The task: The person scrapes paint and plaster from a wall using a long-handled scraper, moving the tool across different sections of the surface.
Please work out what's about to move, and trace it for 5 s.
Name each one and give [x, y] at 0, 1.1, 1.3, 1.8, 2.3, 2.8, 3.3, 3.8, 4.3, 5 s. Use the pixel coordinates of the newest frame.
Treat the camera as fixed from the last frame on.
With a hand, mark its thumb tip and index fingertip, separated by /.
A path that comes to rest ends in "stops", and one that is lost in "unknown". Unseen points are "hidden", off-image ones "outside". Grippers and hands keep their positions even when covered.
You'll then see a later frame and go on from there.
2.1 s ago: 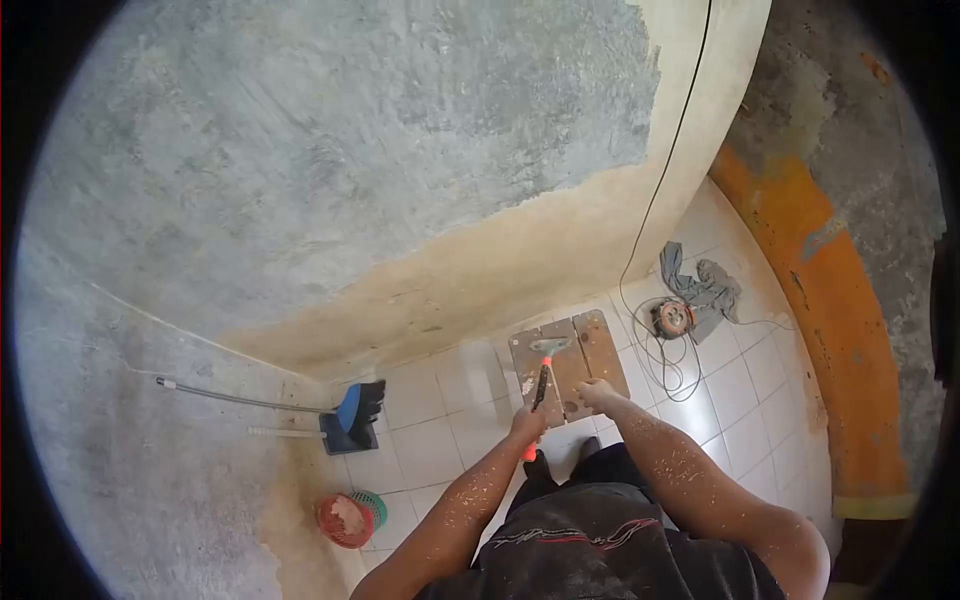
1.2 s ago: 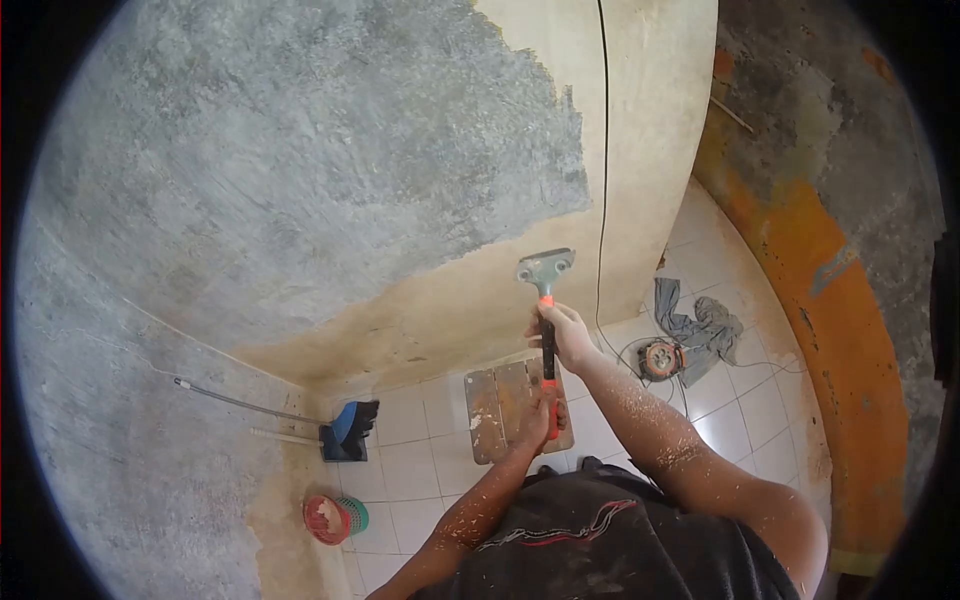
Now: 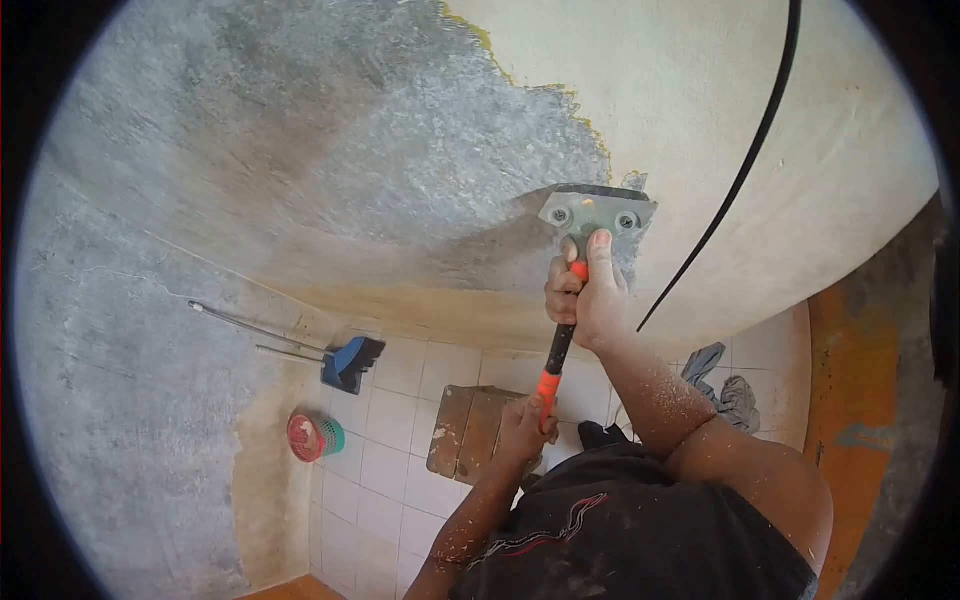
long scraper with orange and black handle: [570, 307] [563, 316] [553, 296] [563, 323] [548, 317] [545, 298] [569, 312] [567, 313] [558, 280] [562, 290]
left hand: [536, 394]/[553, 414] [544, 408]/[562, 430] [521, 396]/[542, 416] [550, 417]/[564, 437] [539, 421]/[549, 438] [530, 405]/[546, 427] [556, 411]/[575, 437] [563, 417]/[577, 435] [546, 401]/[568, 423] [540, 392]/[561, 419]
right hand: [608, 228]/[569, 257] [583, 233]/[558, 271] [590, 208]/[556, 248] [578, 225]/[553, 268] [569, 230]/[545, 272] [575, 199]/[542, 243] [588, 215]/[558, 259] [581, 215]/[557, 262] [578, 176]/[547, 227] [581, 182]/[553, 227]

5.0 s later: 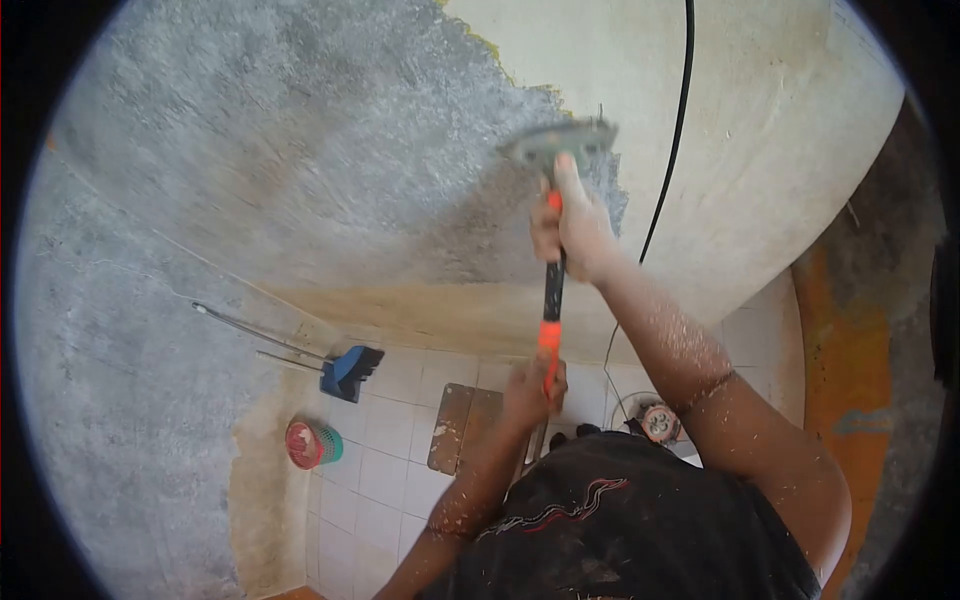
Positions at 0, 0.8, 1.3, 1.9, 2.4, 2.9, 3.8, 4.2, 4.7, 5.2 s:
long scraper with orange and black handle: [555, 247] [550, 246] [547, 234] [556, 245] [548, 216] [534, 230] [532, 227] [544, 227] [531, 231] [531, 226]
left hand: [540, 346]/[560, 375] [538, 348]/[548, 376] [535, 342]/[548, 368] [546, 347]/[555, 374] [540, 336]/[557, 363] [527, 338]/[543, 368] [516, 341]/[527, 366] [532, 338]/[542, 365] stops
right hand: [565, 156]/[545, 193] [563, 155]/[539, 194] [563, 141]/[539, 179] [560, 162]/[541, 201] [555, 121]/[537, 167] [539, 137]/[523, 177] [550, 124]/[526, 162] [555, 128]/[534, 169] [544, 135]/[523, 177] [540, 123]/[521, 170]

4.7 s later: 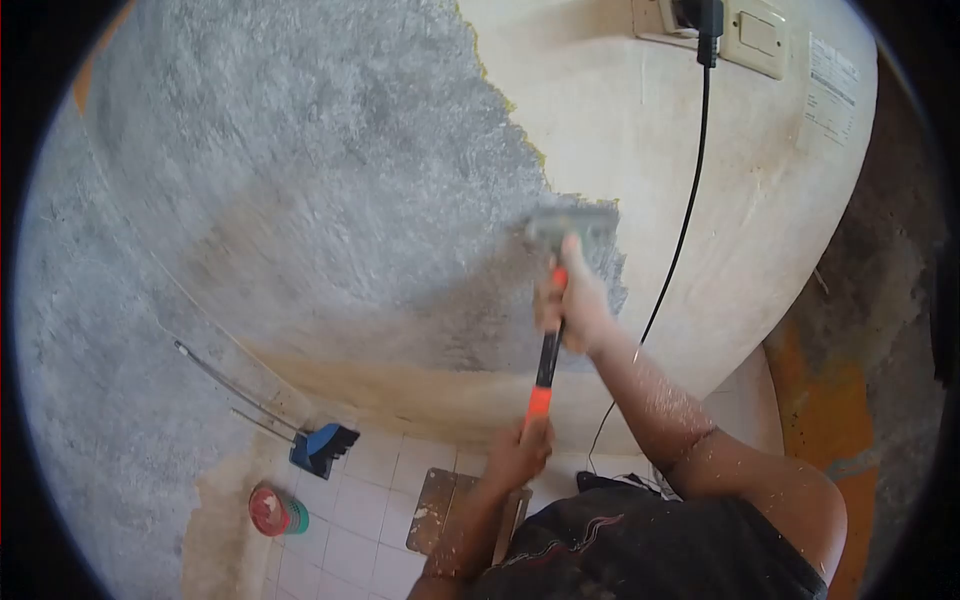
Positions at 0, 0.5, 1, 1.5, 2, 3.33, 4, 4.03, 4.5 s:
long scraper with orange and black handle: [554, 318] [555, 313] [565, 398] [568, 402] [591, 376] [606, 370] [587, 381] [590, 378] [594, 352]
left hand: [541, 415]/[548, 438] [544, 408]/[552, 433] [558, 481]/[555, 490] [562, 479]/[549, 471] [572, 440]/[584, 445] [602, 430]/[614, 454] [581, 451]/[587, 459] [582, 448]/[586, 457] [591, 417]/[602, 443]
right hand: [574, 236]/[552, 270] [573, 226]/[552, 264] [576, 335]/[567, 365] [583, 353]/[566, 348] [581, 319]/[599, 335] [587, 319]/[608, 328] [582, 324]/[599, 335] [582, 319]/[600, 330] [578, 298]/[592, 307]

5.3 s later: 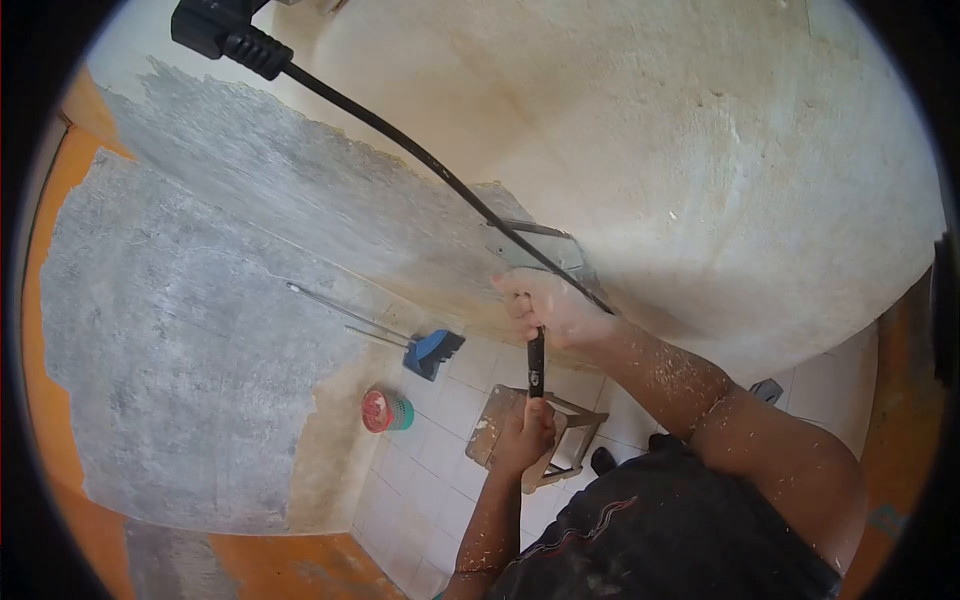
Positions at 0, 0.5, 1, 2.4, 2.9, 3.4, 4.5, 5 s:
long scraper with orange and black handle: [535, 333] [548, 336] [552, 335] [543, 327] [526, 326] [534, 333] [535, 337] [506, 302]
left hand: [535, 397]/[546, 427] [555, 410]/[563, 425] [561, 401]/[574, 429] [557, 397]/[557, 427] [540, 393]/[542, 421] [548, 393]/[554, 425] [543, 396]/[546, 421] [526, 384]/[528, 413]
right hand: [499, 284]/[516, 293] [507, 287]/[532, 297] [505, 286]/[529, 297] [501, 278]/[530, 289] [481, 269]/[514, 279] [487, 277]/[516, 287] [496, 280]/[536, 300] [453, 245]/[501, 265]

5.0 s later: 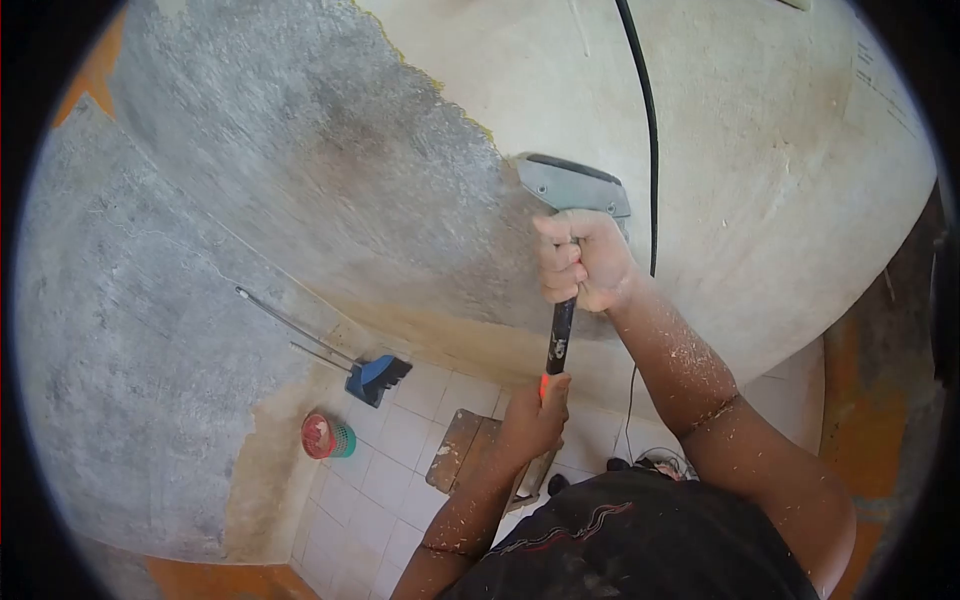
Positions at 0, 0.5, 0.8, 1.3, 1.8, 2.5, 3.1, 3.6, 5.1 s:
long scraper with orange and black handle: [567, 292] [579, 332] [576, 326] [568, 308] [561, 300] [567, 282] [565, 321] [549, 304] [531, 304]
left hand: [565, 381]/[562, 413] [580, 406]/[576, 434] [574, 405]/[573, 433] [571, 385]/[568, 415] [569, 383]/[559, 406] [564, 378]/[567, 405] [561, 435]/[560, 412] [548, 441]/[530, 403] [527, 425]/[517, 392]
right hand: [544, 225]/[585, 251] [559, 273]/[590, 288] [558, 268]/[592, 288] [540, 250]/[577, 263] [534, 232]/[569, 252] [548, 215]/[586, 245] [539, 253]/[562, 268] [525, 226]/[547, 250] [502, 217]/[533, 243]

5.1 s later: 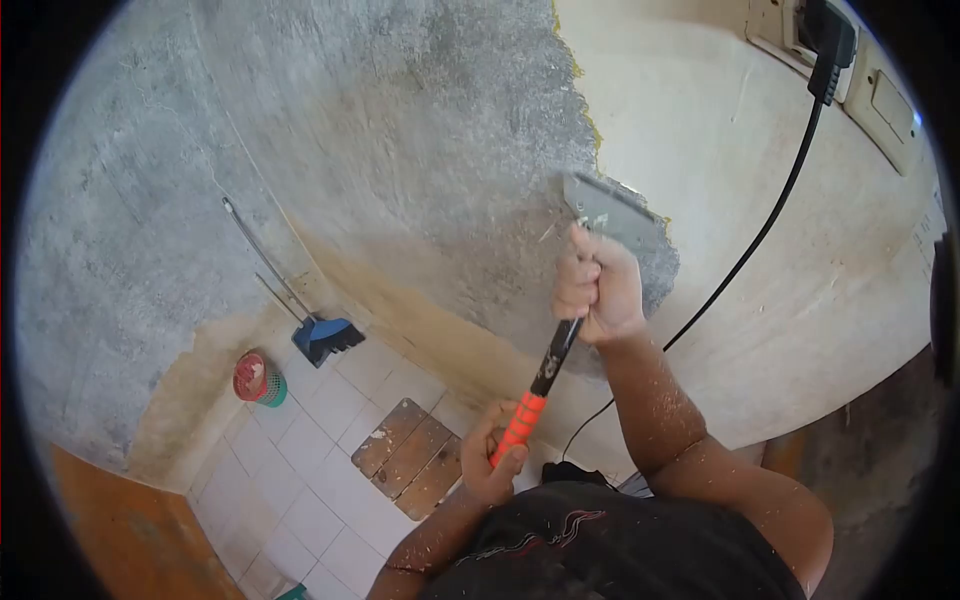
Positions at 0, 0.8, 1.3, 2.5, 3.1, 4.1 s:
long scraper with orange and black handle: [570, 322] [560, 297] [540, 293] [538, 179] [530, 276] [571, 341]
left hand: [519, 443]/[511, 406] [520, 420]/[518, 387] [494, 416]/[498, 382] [481, 346]/[483, 297] [494, 404]/[491, 374] [535, 437]/[530, 406]
right hand: [581, 226]/[600, 264] [560, 199]/[587, 239] [548, 196]/[572, 237] [554, 50]/[575, 88] [533, 174]/[559, 221] [574, 249]/[598, 292]

